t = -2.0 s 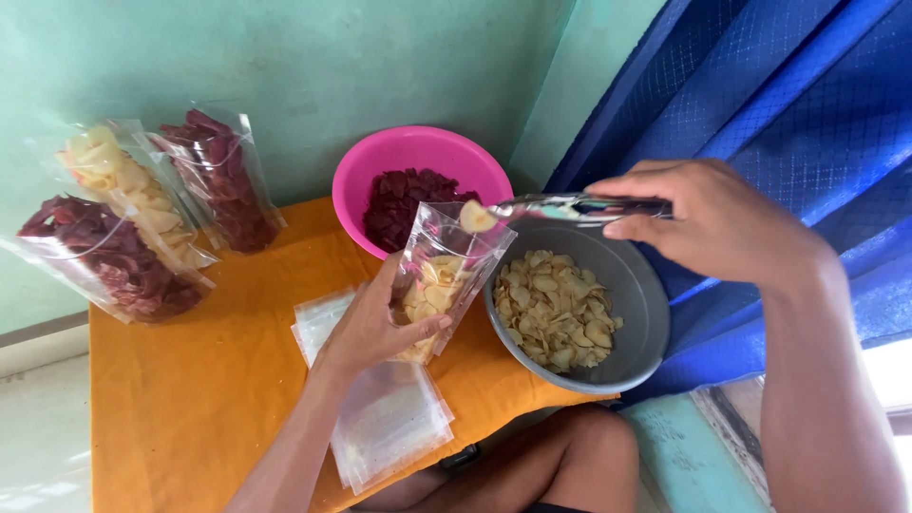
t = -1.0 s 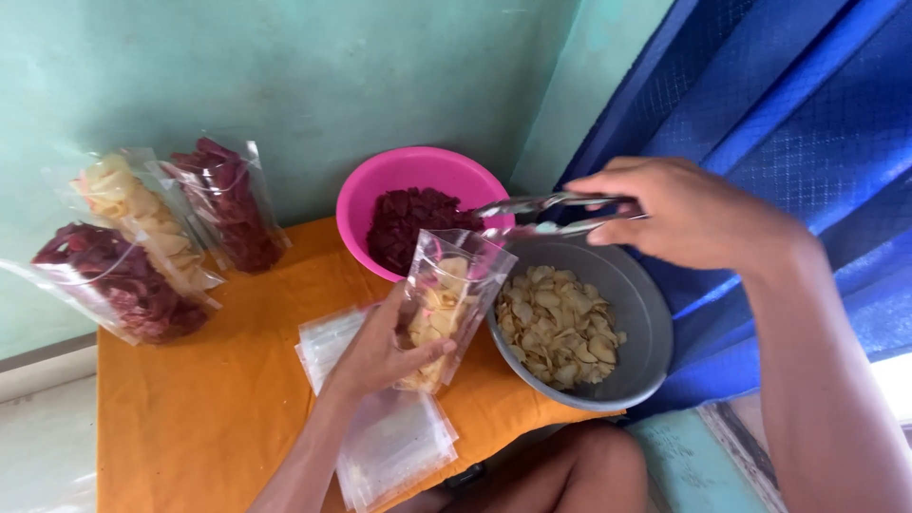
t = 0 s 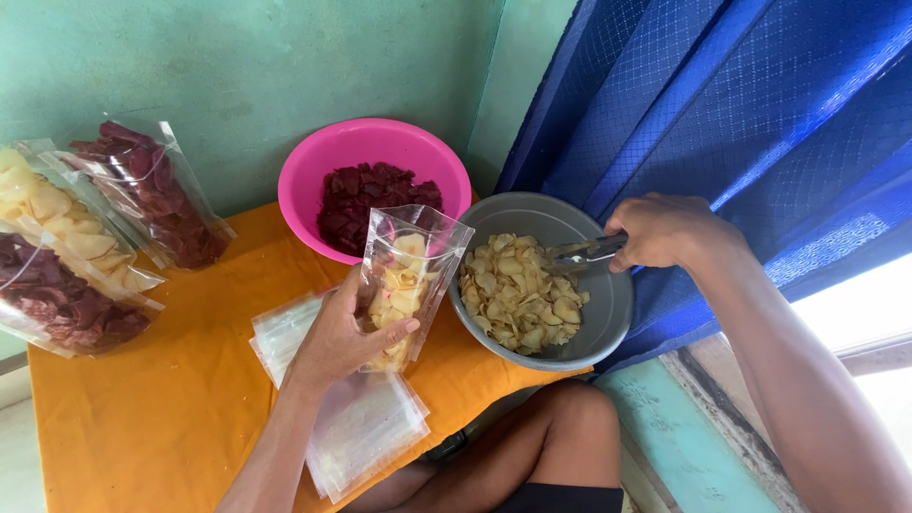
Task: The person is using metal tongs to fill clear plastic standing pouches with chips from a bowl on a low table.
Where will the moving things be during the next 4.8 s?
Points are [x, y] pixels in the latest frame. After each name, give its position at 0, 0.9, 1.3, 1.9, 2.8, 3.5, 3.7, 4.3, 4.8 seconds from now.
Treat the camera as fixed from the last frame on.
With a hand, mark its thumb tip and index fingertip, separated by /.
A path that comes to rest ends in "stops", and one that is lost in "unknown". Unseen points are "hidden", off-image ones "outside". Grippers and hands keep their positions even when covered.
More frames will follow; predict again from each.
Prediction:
metal tongs: [587, 252] [578, 201] [504, 179] [471, 205] [494, 288] [494, 288] [494, 288] [494, 288] [525, 294]
clear pouch partly filled with yellow chips: [406, 286] [407, 286] [406, 283] [390, 273] [332, 252] [359, 275] [362, 282] [359, 277] [382, 270]
left hand: [420, 328]/[398, 267] [413, 329]/[394, 274] [412, 329]/[389, 272] [402, 322]/[372, 259] [368, 298]/[323, 257] [376, 318]/[343, 257] [378, 318]/[345, 257] [383, 312]/[349, 266] [406, 316]/[383, 274]
right hand: [619, 260]/[614, 240] [611, 221]/[609, 186] [541, 210]/[529, 169] [511, 233]/[506, 194] [409, 220]/[402, 206] [355, 193]/[348, 184] [349, 229]/[337, 233] [344, 188]/[335, 182] [550, 312]/[538, 261]

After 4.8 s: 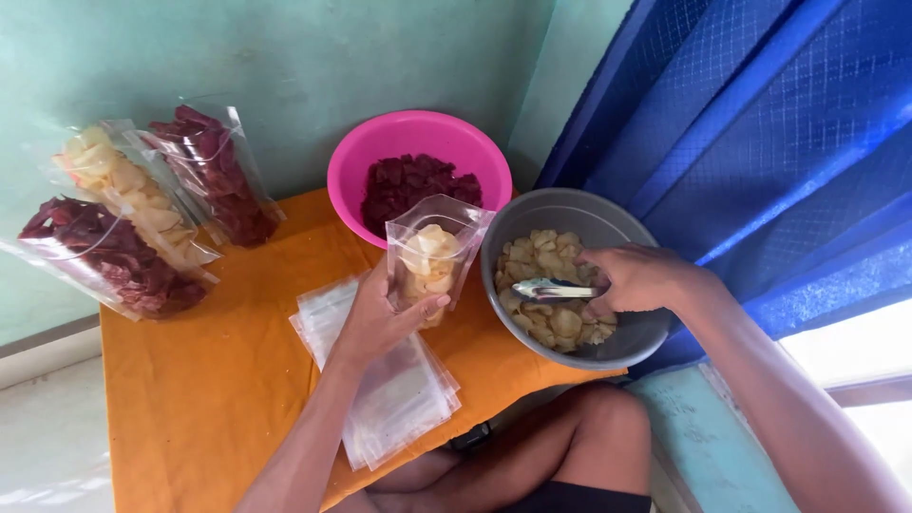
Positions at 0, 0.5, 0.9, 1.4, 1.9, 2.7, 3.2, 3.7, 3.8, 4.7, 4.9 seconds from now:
metal tongs: [567, 291] [602, 270] [619, 304] [607, 187] [489, 194] [428, 230] [546, 158] [597, 259] [586, 261] [559, 187] [560, 182]
left hand: [451, 304]/[431, 262] [452, 308]/[432, 270] [448, 307]/[430, 254] [444, 308]/[424, 246] [438, 309]/[417, 248] [434, 308]/[416, 243] [446, 309]/[418, 242] [445, 310]/[427, 250] [451, 308]/[426, 262] [450, 311]/[426, 255] [449, 312]/[425, 253]
right hand: [590, 310]/[578, 259] [606, 282]/[620, 273] [649, 314]/[643, 296] [651, 207]/[641, 172] [536, 198]/[520, 173] [469, 231]/[457, 215] [604, 167]/[578, 136] [630, 267]/[616, 244] [612, 268]/[606, 252] [594, 204]/[575, 171] [602, 198]/[587, 160]

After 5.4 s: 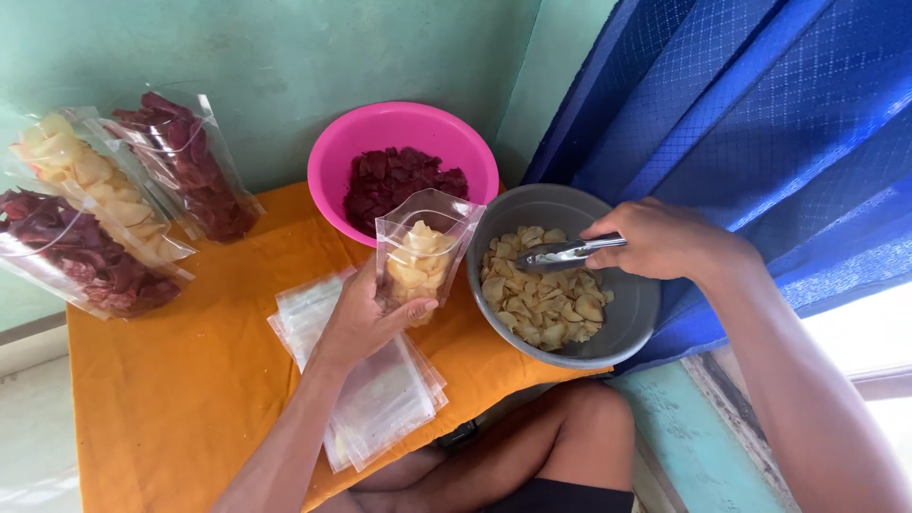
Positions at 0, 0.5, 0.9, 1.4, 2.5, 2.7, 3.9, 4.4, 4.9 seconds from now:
metal tongs: [570, 252] [568, 254] [567, 263] [570, 255] [568, 255] [606, 213] [577, 229] [570, 223] [563, 205]
right hand: [594, 260]/[584, 238] [588, 257]/[585, 248] [592, 265]/[588, 251] [599, 271]/[596, 262] [591, 264]/[605, 252] [639, 230]/[635, 222] [625, 238]/[604, 242] [619, 235]/[602, 230] [609, 204]/[586, 217]

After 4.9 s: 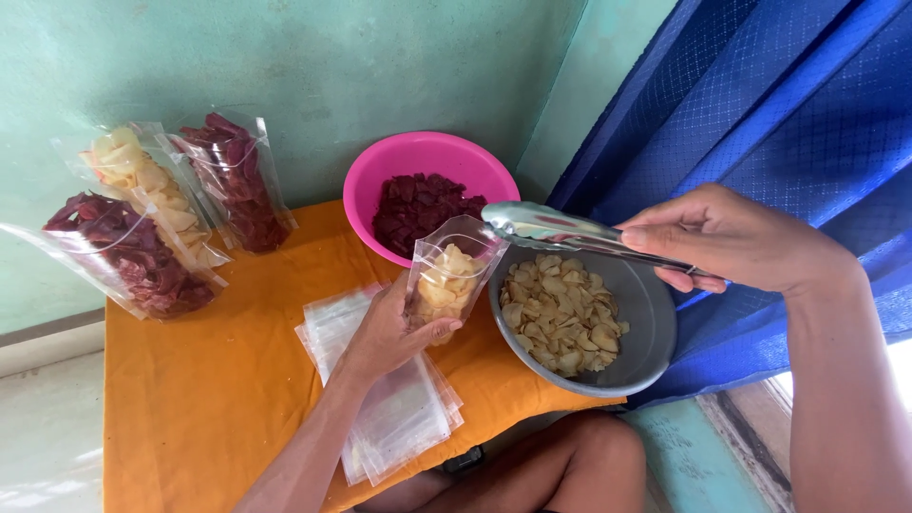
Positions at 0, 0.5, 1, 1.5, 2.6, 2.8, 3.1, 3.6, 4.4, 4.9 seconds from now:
metal tongs: [587, 238] [623, 269] [650, 286] [645, 284] [645, 280] [648, 271] [647, 293] [665, 292] [609, 226] [585, 282]
clear pouch partly filled with yellow chips: [449, 278] [448, 278] [445, 277] [445, 278] [450, 279] [451, 279] [448, 277] [449, 278] [452, 276] [435, 260]
right hand: [632, 240]/[608, 251] [645, 289]/[669, 288] [664, 308]/[689, 288] [659, 300]/[678, 293] [656, 298]/[664, 284] [663, 295]/[672, 274] [669, 307]/[698, 306] [689, 311]/[704, 289] [644, 258]/[644, 222] [605, 305]/[612, 288]

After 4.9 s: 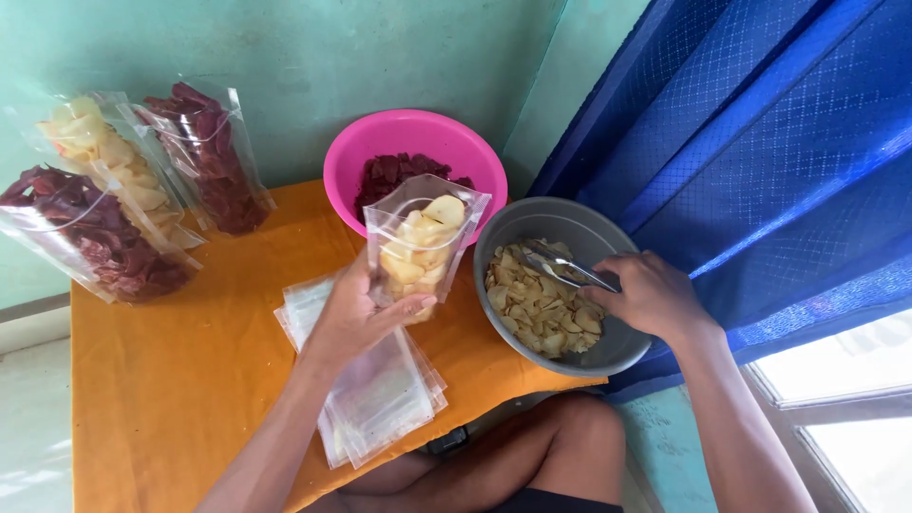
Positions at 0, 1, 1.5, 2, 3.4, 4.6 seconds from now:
metal tongs: [570, 269] [588, 290] [588, 290] [588, 290] [588, 290] [596, 274]
clear pouch partly filled with yellow chips: [420, 247] [381, 250] [413, 257] [290, 234] [212, 236] [433, 267]
left hand: [431, 306]/[412, 260] [389, 317]/[365, 245] [367, 260]/[370, 234] [229, 227]/[231, 231] [258, 234]/[133, 193] [459, 302]/[425, 212]
right hand: [589, 292]/[596, 275] [386, 317]/[405, 254] [406, 321]/[430, 264] [301, 299]/[322, 246] [253, 301]/[259, 237] [619, 296]/[600, 259]

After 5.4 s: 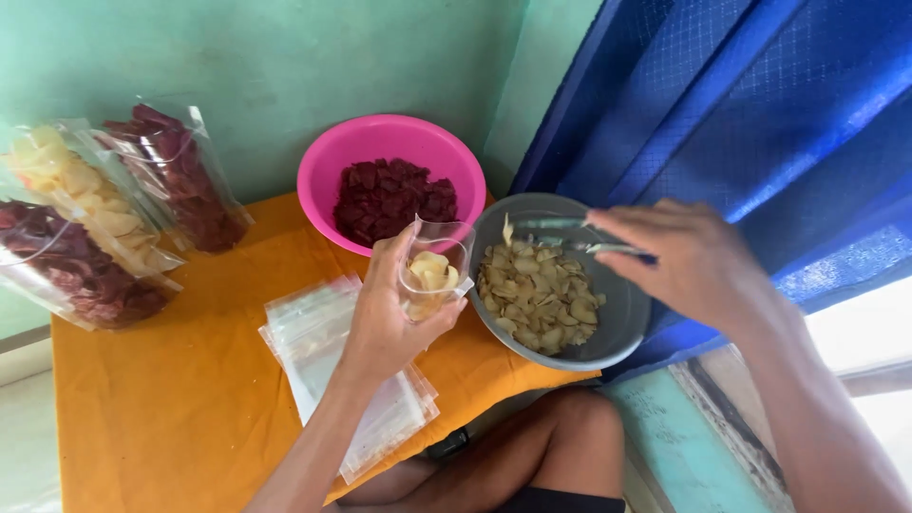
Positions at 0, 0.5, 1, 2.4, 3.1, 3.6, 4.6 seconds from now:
metal tongs: [577, 235] [537, 211] [528, 208] [601, 269] [601, 220] [605, 248] [568, 222]
right hand: [607, 256]/[590, 213] [575, 219]/[555, 185] [573, 227]/[541, 184] [626, 286]/[631, 260] [638, 244]/[639, 200] [627, 270]/[632, 234] [600, 261]/[600, 203]

